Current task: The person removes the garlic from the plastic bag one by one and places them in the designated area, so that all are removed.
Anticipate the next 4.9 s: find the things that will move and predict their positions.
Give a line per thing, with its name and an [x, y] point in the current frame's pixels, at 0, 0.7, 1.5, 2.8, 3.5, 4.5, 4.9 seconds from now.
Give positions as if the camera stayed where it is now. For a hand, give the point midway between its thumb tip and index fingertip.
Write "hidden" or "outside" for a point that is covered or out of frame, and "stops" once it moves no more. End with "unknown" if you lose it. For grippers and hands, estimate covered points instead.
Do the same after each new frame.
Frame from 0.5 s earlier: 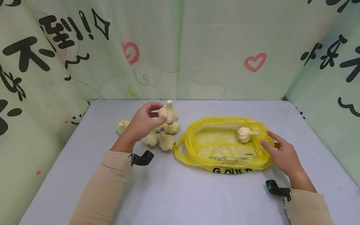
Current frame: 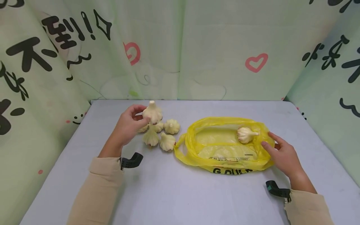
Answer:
white garlic bulb with purple marks: [152, 113] [133, 126] [132, 138] [132, 139] [134, 138] stops
left hand: [154, 114] [135, 125] [134, 137] [133, 137] [138, 136] [137, 136] [136, 135]

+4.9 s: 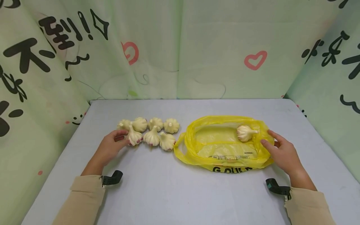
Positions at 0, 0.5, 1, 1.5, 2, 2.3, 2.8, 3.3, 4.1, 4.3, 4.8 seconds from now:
left hand: [135, 135] [143, 128] [165, 125] [203, 127] [230, 127] [240, 130] [248, 132] [250, 132] [250, 135] stops

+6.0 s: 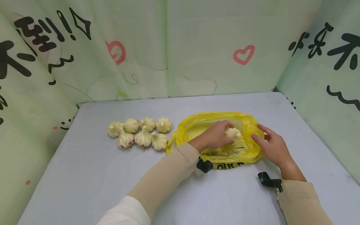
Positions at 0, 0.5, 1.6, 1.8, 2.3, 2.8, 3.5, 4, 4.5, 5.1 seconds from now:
white garlic bulb: [232, 135] [224, 134] [183, 122] [173, 122] [150, 124] [126, 128] [104, 137] [101, 141] [102, 142] [104, 143]
left hand: [238, 134] [229, 132] [187, 120] [178, 119] [154, 120] [130, 125] [109, 134] [107, 138] [106, 141] [107, 143]

